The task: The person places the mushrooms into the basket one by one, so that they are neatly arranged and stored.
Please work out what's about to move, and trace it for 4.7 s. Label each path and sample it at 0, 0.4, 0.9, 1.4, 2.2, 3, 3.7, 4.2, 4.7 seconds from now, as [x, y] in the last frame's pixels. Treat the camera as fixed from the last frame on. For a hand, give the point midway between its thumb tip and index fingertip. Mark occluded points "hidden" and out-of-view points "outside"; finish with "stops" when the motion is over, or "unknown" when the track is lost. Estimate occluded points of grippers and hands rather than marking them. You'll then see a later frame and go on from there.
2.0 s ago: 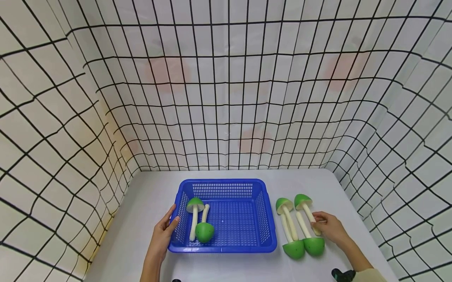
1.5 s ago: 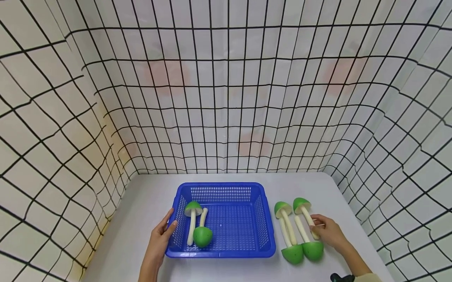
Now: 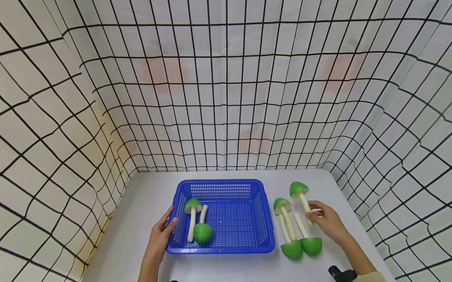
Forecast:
green-capped toy mushroom: [303, 199] [295, 192] [280, 192] [265, 193] [249, 193] [236, 196] [227, 202] [222, 205] [217, 209]
right hand: [308, 207] [299, 202] [284, 200] [270, 201] [253, 200] [239, 202] [230, 209] [225, 212] [220, 215]

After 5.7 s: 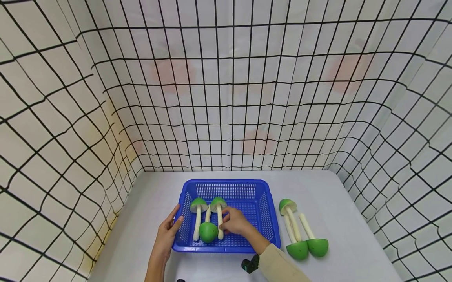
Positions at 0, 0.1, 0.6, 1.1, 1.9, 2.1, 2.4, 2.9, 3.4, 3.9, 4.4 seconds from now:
right hand: [224, 221] [224, 223] [225, 221] [231, 217] [250, 207] [257, 205] [269, 201] [287, 201] [295, 202] [303, 203] [310, 203]

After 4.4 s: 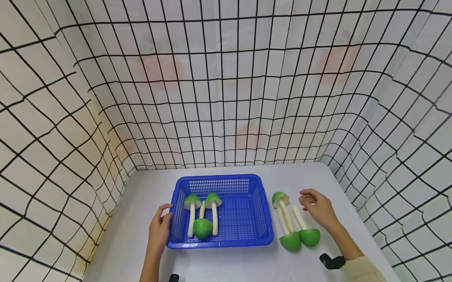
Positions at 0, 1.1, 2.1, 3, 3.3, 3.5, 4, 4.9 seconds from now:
green-capped toy mushroom: [304, 229] [304, 229] [306, 230] [303, 215] [298, 212] [294, 208] [280, 203] [250, 207]
right hand: [302, 195] [301, 206] [302, 213] [301, 199] [297, 195] [294, 191] [281, 186] [253, 190]

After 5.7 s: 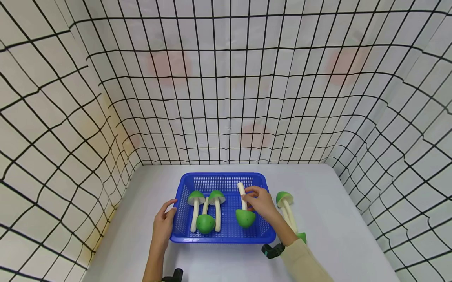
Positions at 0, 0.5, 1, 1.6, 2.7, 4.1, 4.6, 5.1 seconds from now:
green-capped toy mushroom: [244, 208] [240, 210] [237, 211] [235, 214] [228, 219] stops
right hand: [245, 193] [242, 195] [238, 197] [237, 199] [231, 205] [238, 204] [248, 197] [262, 192]

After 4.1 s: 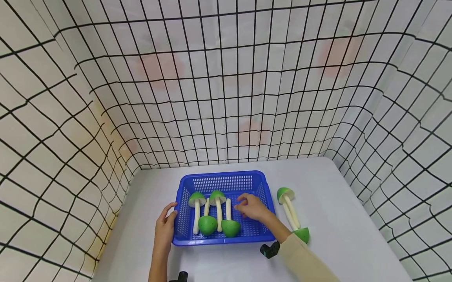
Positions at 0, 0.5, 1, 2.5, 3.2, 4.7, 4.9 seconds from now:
green-capped toy mushroom: [289, 204] [289, 204] [289, 204] [289, 204] [292, 203] [293, 197] [293, 195]
right hand: [239, 203] [249, 195] [262, 190] [287, 198] [297, 204] [297, 202] [297, 199]

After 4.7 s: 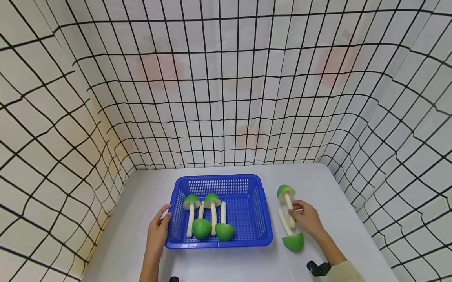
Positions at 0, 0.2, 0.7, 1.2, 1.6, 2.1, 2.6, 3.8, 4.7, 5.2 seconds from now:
green-capped toy mushroom: [289, 201] [289, 199] [285, 193] [283, 189] [279, 187] [272, 185] [261, 187] [240, 196] [236, 202] [234, 205]
right hand: [292, 207] [292, 204] [288, 198] [285, 194] [281, 192] [274, 191] [263, 192] [244, 201] [240, 206] [238, 209]

